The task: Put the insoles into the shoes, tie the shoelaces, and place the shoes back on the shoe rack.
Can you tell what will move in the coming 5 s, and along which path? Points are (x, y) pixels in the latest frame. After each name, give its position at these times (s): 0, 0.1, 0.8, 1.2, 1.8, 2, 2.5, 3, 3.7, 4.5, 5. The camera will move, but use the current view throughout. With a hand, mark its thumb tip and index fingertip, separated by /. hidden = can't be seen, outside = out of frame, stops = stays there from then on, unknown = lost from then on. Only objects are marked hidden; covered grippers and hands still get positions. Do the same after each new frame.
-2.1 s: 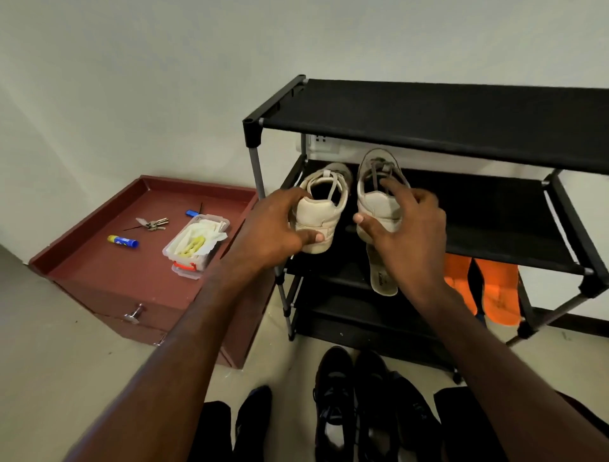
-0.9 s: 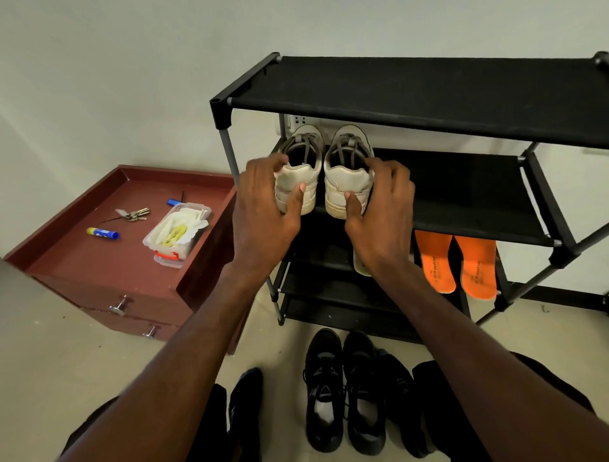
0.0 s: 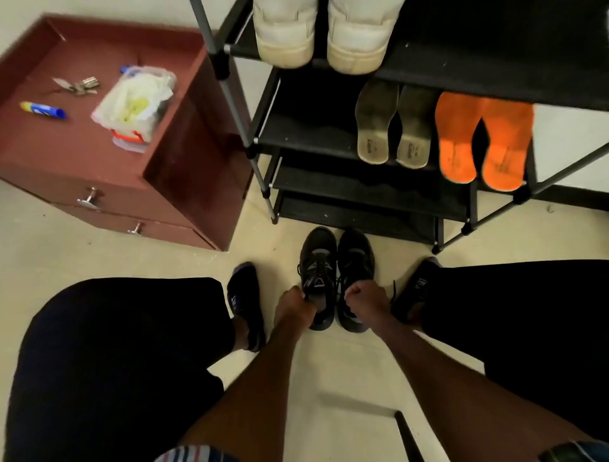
black sneaker: (318, 274) (318, 274) (319, 265) (350, 268) outside outside (528, 8) (527, 21) outside outside outside
left hand: (311, 301)/(304, 299) (311, 300)/(304, 294) (301, 287)/(299, 286) (331, 281)/(321, 272) (473, 176)/(454, 189) (490, 97)/(458, 114) outside/(442, 7) outside outside outside outside
right hand: (350, 294)/(344, 300) (344, 297)/(340, 301) (324, 289)/(333, 290) (360, 274)/(379, 280) (547, 176)/(598, 175) (559, 93)/outside outside/(526, 3) outside/(523, 24) outside/(539, 8) outside outside

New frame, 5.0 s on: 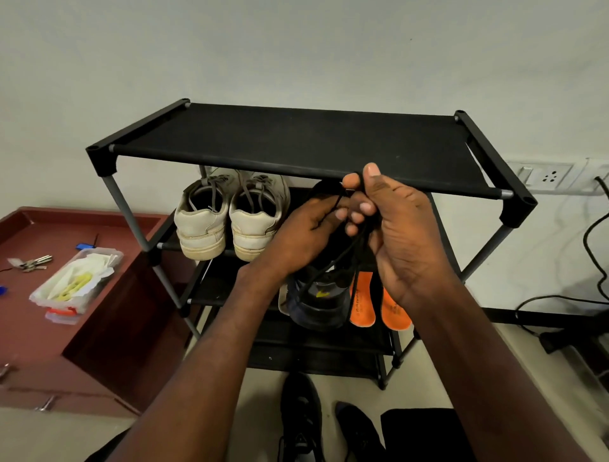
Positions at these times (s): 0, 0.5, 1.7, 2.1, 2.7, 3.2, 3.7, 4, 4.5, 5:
left hand: (344, 216)/(359, 209) (333, 210)/(335, 225) (324, 204)/(328, 216) (324, 206)/(329, 219) (324, 205)/(329, 220) (326, 205)/(329, 221) (325, 206)/(331, 219) (324, 205)/(329, 219) stops
right hand: (369, 171)/(341, 186) (391, 125)/(355, 137) (348, 234)/(353, 242) (340, 236)/(358, 216) (341, 235)/(329, 236) (350, 217)/(348, 218) (357, 236)/(348, 230) (323, 255)/(320, 249) (346, 243)/(339, 232) (325, 257)/(310, 243)

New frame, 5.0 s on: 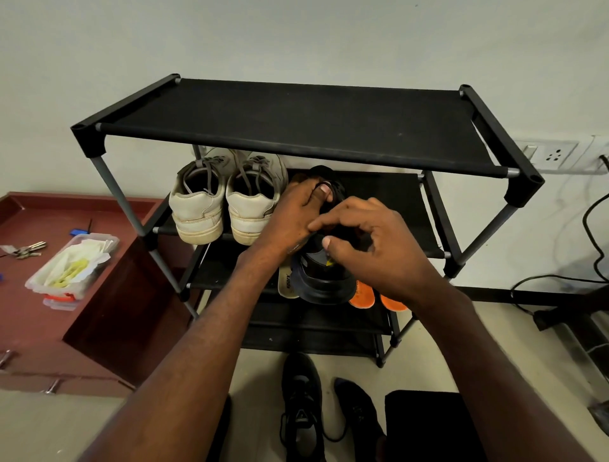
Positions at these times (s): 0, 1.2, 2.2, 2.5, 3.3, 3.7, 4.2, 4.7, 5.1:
black sneaker: (323, 244) (327, 238) (328, 238) (327, 234) (327, 211) (324, 199) (323, 204) (317, 191) (317, 191)
left hand: (327, 183)/(332, 200) (318, 197)/(340, 192) (328, 210)/(330, 195) (334, 260)/(325, 192) (336, 241)/(307, 184) (317, 222)/(310, 179) (302, 222)/(294, 187) (254, 417)/(263, 416) (278, 456)/(272, 444)
right hand: (326, 240)/(310, 225) (342, 239)/(346, 207) (329, 259)/(355, 182) (324, 271)/(330, 220) (319, 252)/(337, 196) (309, 235)/(330, 192) (310, 256)/(347, 201) (315, 395)/(308, 384) (308, 432)/(313, 429)

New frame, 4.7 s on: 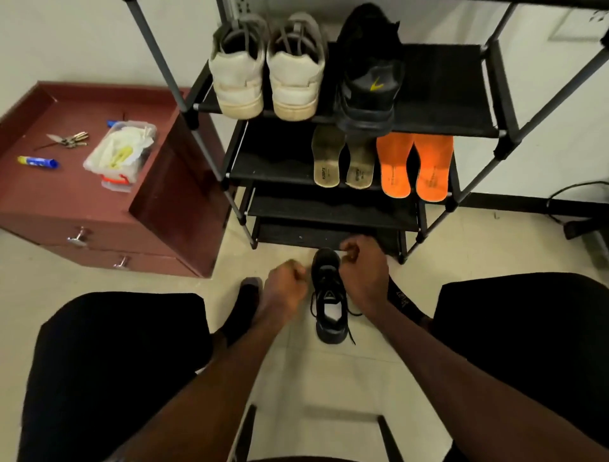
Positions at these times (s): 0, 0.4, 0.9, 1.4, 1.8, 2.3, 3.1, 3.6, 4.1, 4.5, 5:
black sneaker: (329, 296) (329, 296) (327, 292) (325, 295) (367, 264) (454, 151) (436, 103) (431, 109) (429, 119) stops
left hand: (295, 283)/(302, 283) (312, 317)/(306, 310) (323, 294)/(316, 291) (317, 277)/(313, 270) (353, 250)/(347, 250) (454, 107)/(442, 112) (424, 37)/(416, 52) (433, 25)/(418, 48) (430, 44)/(444, 46) (433, 38)/(440, 45) (432, 51)/(437, 52)
right hand: (350, 265)/(344, 257) (337, 303)/(341, 302) (339, 294)/(341, 296) (348, 281)/(345, 283) (410, 260)/(405, 243) (524, 119)/(515, 111) (486, 55)/(477, 69) (508, 62)/(492, 56) (457, 60)/(452, 53) (456, 71)/(449, 56) (461, 62)/(455, 56)

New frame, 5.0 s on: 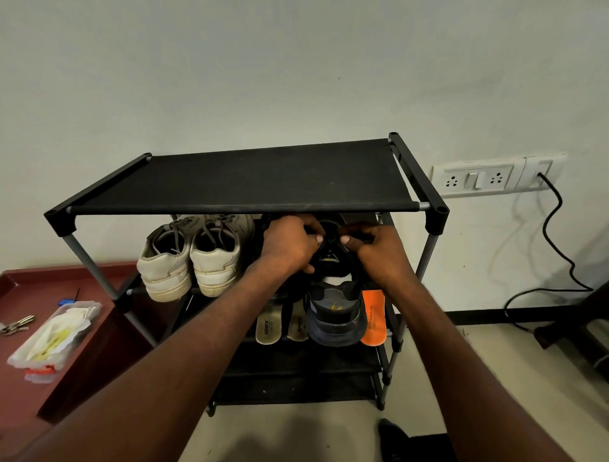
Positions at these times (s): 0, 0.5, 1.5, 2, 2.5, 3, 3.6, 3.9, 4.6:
black sneaker: (334, 284) (333, 284) (337, 284) (336, 279) (338, 278) (351, 267) (353, 265) (358, 273) (362, 271)
left hand: (319, 233)/(323, 234) (311, 228)/(317, 236) (319, 235)/(317, 230) (302, 237)/(306, 225) (311, 239)/(309, 235) (318, 224)/(323, 225) (327, 223)/(321, 234) (346, 229)/(357, 224) (346, 237)/(355, 230)
right hand: (344, 238)/(339, 233) (342, 240)/(335, 235) (346, 231)/(339, 226) (373, 238)/(362, 237) (365, 235)/(359, 236) (352, 228)/(360, 229) (374, 218)/(372, 227) (364, 219)/(357, 245) (367, 205)/(355, 231)

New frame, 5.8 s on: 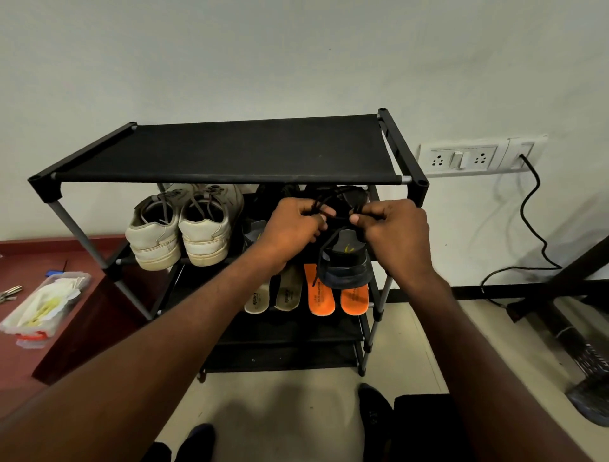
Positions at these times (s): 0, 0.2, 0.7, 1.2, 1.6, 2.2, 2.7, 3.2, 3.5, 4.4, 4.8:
black sneaker: (259, 217) (259, 217) (259, 217) (259, 217) (259, 217) (259, 217) (259, 217) (259, 217) (259, 217) (234, 221) (241, 225)
black sneaker: (344, 238) (341, 238) (344, 234) (343, 238) (342, 238) (341, 236) (339, 234) (341, 237) (338, 233) (316, 219) (317, 221)
left hand: (320, 217)/(333, 213) (335, 229)/(340, 225) (329, 208)/(330, 209) (333, 221)/(339, 213) (323, 220)/(333, 200) (329, 243)/(335, 225) (307, 228)/(317, 215) (337, 212)/(348, 220) (287, 222)/(297, 210) (280, 242)/(262, 213) (278, 243)/(248, 207)
right hand: (354, 214)/(352, 215) (351, 213)/(354, 227) (353, 204)/(348, 216) (353, 217)/(342, 206) (348, 200)/(344, 207) (356, 221)/(349, 207) (344, 259)/(351, 218) (343, 258)/(355, 202) (331, 253)/(347, 228) (309, 239)/(327, 215) (308, 245)/(334, 205)

